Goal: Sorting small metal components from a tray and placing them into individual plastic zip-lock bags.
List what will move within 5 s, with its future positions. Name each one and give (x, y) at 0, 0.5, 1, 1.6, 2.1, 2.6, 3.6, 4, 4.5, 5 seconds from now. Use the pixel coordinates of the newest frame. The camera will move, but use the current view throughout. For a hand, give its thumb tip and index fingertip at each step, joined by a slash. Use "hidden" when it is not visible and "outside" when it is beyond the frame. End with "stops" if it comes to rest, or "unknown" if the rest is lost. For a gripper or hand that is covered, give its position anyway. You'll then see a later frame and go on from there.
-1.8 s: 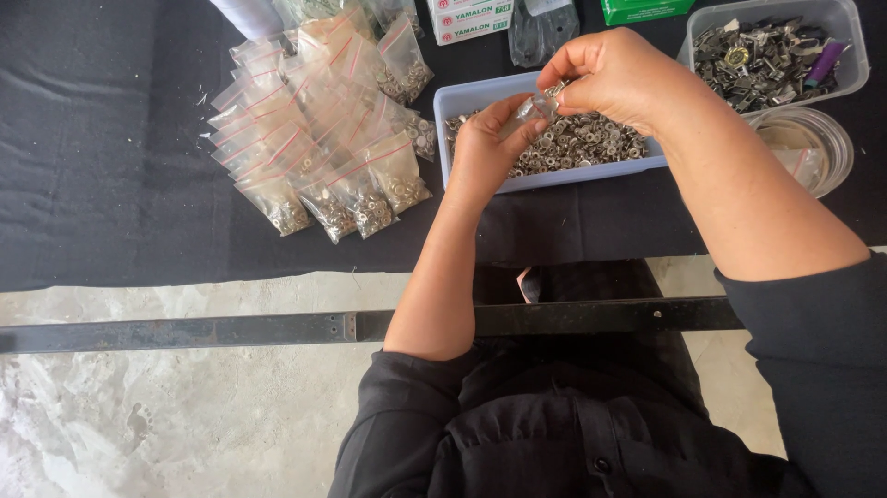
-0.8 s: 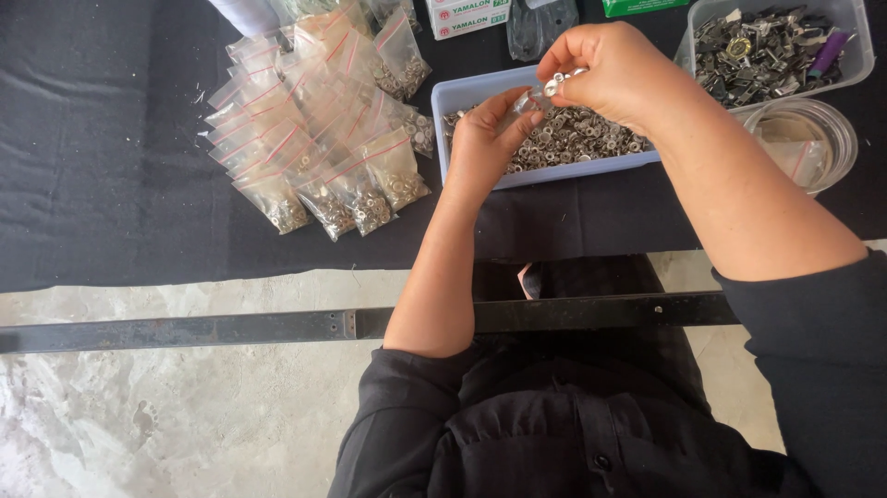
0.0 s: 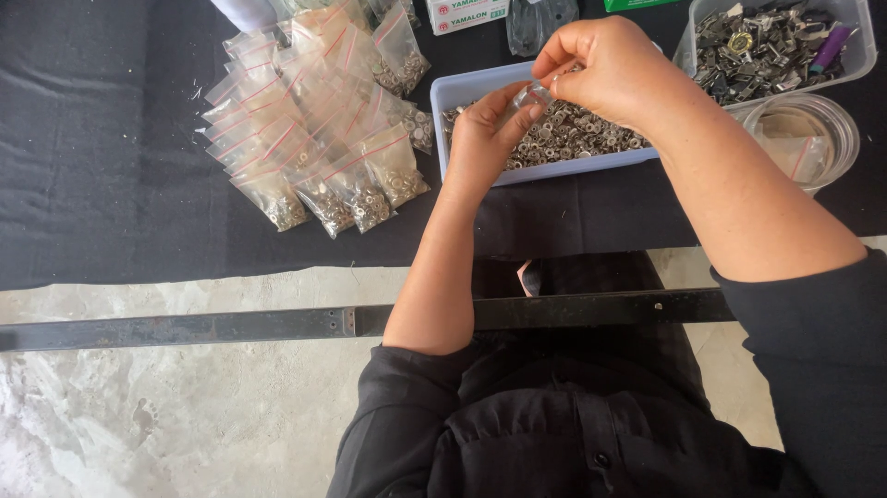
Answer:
small zip-lock bag with red stripe: (528, 100) (529, 99) (526, 101) (523, 106) (524, 121) (510, 105) (509, 101) (513, 98) stops
pinch of silver metal rings: (563, 75) (562, 74) (538, 87) hidden hidden hidden hidden hidden hidden hidden
left hand: (541, 108)/(536, 85) (540, 108)/(534, 84) (539, 107)/(534, 84) (525, 100)/(529, 81) (519, 120)/(537, 80) (506, 99)/(512, 67) (507, 99)/(513, 68) (512, 99)/(516, 69) (524, 104)/(522, 74) (532, 105)/(522, 77)
right hand: (547, 83)/(537, 79) (570, 86)/(533, 77) (536, 67)/(518, 67) (559, 75)/(523, 58) (551, 105)/(542, 106) (601, 123)/(581, 84) (596, 118)/(579, 112) (565, 148)/(549, 133) (579, 106)/(574, 95) (555, 118)/(548, 117)

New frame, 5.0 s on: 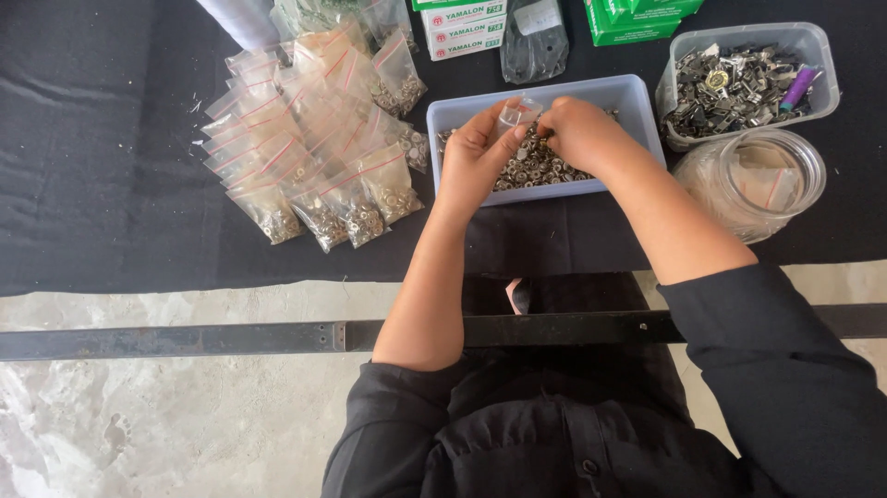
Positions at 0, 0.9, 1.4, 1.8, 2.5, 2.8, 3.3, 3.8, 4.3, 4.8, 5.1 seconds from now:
small zip-lock bag with red stripe: (517, 119) (528, 125) (531, 133) (531, 135) (533, 129) (516, 125) (525, 128) (532, 130) (568, 146) (564, 166) (546, 185)
pinch of silver and yellow metal pieces: (547, 134) (583, 107) (551, 121) (557, 119) hidden hidden hidden hidden hidden hidden hidden
left hand: (529, 128)/(520, 101) (534, 139)/(531, 106) (543, 148)/(543, 112) (544, 148)/(544, 112) (543, 145)/(540, 107) (510, 119)/(514, 89) (496, 118)/(512, 84) (513, 119)/(530, 120) (566, 160)/(567, 152) (544, 185)/(549, 191) (522, 215)/(528, 196)
right hand: (550, 141)/(542, 140) (581, 111)/(581, 107) (550, 119)/(544, 118) (557, 121)/(543, 120) (570, 105)/(542, 105) (554, 119)/(545, 106) (529, 164)/(533, 153) (531, 160)/(538, 156) (580, 110)/(572, 114) (572, 130)/(570, 126) (566, 149)/(559, 148)

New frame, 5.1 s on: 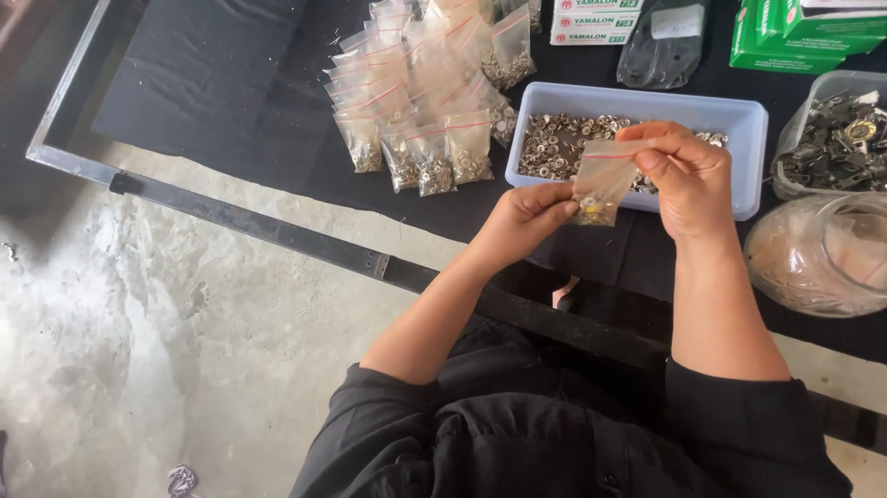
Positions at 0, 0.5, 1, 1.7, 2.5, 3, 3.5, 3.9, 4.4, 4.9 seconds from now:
small zip-lock bag with red stripe: (604, 181) (491, 166) (361, 149) stops
small zip-lock bag with red stripe: hidden hidden hidden hidden hidden outside (654, 143) (607, 129) (595, 141) (602, 136)
left hand: (574, 207)/(588, 192) (476, 178)/(484, 170) (357, 163)/(365, 156) (355, 154)/(315, 135) (610, 100)/(595, 41) (596, 132)/(616, 101) (642, 178)/(616, 99) (592, 125)/(617, 111) (565, 110)/(597, 106) (587, 134)/(599, 125)
right hand: (639, 155)/(634, 152) (642, 147)/(627, 138) (668, 130)/(656, 125) (744, 131)/(732, 118) (871, 257)/(850, 272) outside (684, 130)/(676, 128) (637, 152)/(646, 109) (632, 148)/(625, 158) (635, 149)/(635, 130)

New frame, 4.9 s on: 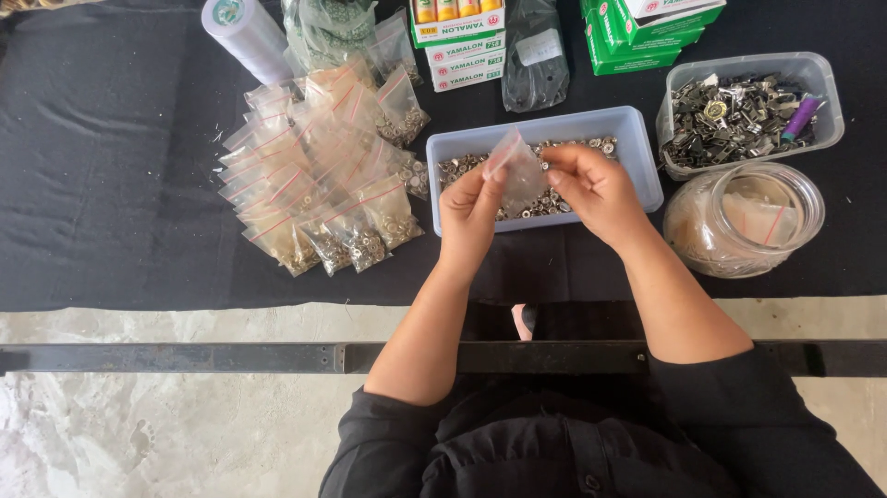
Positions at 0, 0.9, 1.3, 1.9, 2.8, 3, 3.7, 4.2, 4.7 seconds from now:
small zip-lock bag with red stripe: (516, 170) (554, 206) (550, 239) (527, 218) (463, 156) (474, 155) (499, 163) (517, 169) (520, 167)
pinch of silver metal rings: hidden hidden hidden hidden hidden hidden (561, 185) (561, 154) (546, 153)
left hand: (501, 174)/(509, 162) (563, 213)/(564, 188) (561, 263)/(584, 212) (531, 221)/(544, 184) (479, 169)/(457, 125) (489, 172)/(468, 128) (520, 179)/(489, 130) (533, 186)/(516, 148) (532, 183)/(512, 150)
right hand: (549, 173)/(542, 155) (564, 219)/(551, 202) (572, 274)/(553, 257) (556, 194)/(550, 182) (506, 218)/(512, 209) (555, 207)/(555, 206) (562, 203)/(551, 192) (559, 163)/(553, 151) (546, 154)/(542, 144)

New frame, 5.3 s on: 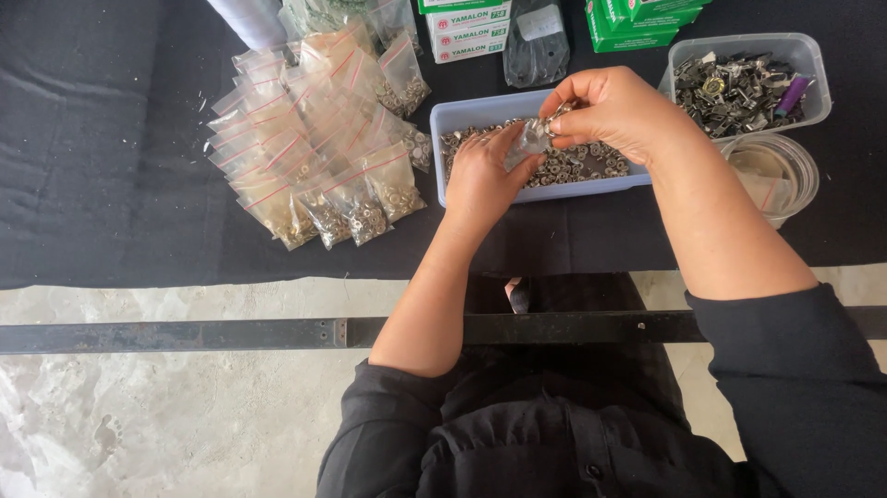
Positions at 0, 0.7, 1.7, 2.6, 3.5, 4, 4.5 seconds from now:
small zip-lock bag with red stripe: (527, 144) (524, 143) (521, 142) (503, 128) (514, 135) (524, 139) (524, 143)
pinch of silver metal rings: hidden hidden hidden (546, 150) (567, 132) (572, 124) (556, 115)
left hand: (540, 159)/(520, 123) (539, 156)/(519, 125) (534, 153)/(515, 123) (520, 136)/(495, 107) (526, 147)/(509, 115) (534, 153)/(519, 118) (537, 155)/(522, 122)
right hand: (551, 127)/(545, 115) (542, 128)/(538, 115) (544, 125)/(526, 111) (544, 164)/(533, 142) (571, 132)/(564, 118) (573, 126)/(565, 112) (552, 119)/(546, 105)

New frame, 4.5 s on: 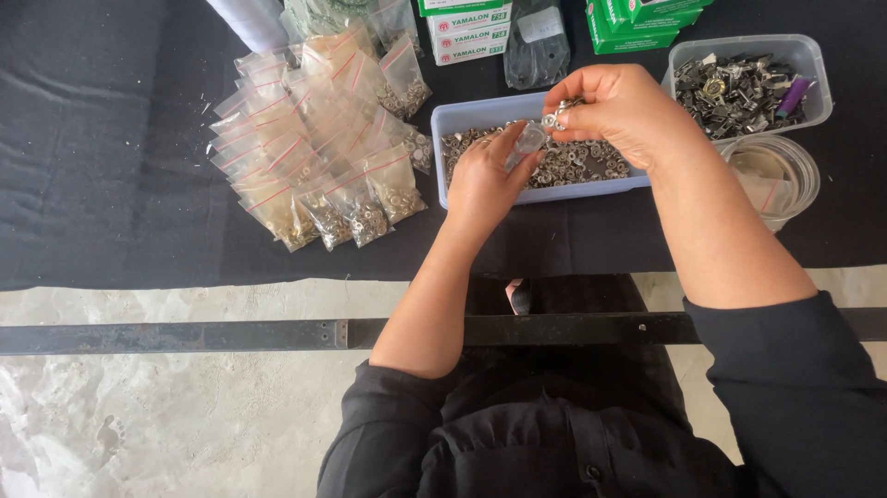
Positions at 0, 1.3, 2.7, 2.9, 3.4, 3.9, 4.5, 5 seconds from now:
small zip-lock bag with red stripe: (525, 144) (525, 145) (515, 145) (526, 149) (561, 143) (572, 151) (395, 73) (402, 79)
left hand: (538, 156)/(523, 123) (538, 156)/(522, 124) (508, 134)/(529, 130) (519, 137)/(539, 132) (559, 172)/(557, 160) (549, 165)/(555, 158) (386, 80)/(392, 82) (396, 95)/(396, 85)
right hand: (553, 120)/(547, 106) (549, 132)/(538, 121) (547, 150)/(552, 155) (550, 150)/(549, 139) (566, 131)/(565, 121) (580, 131)/(571, 121) (592, 130)/(574, 119) (591, 131)/(573, 124)

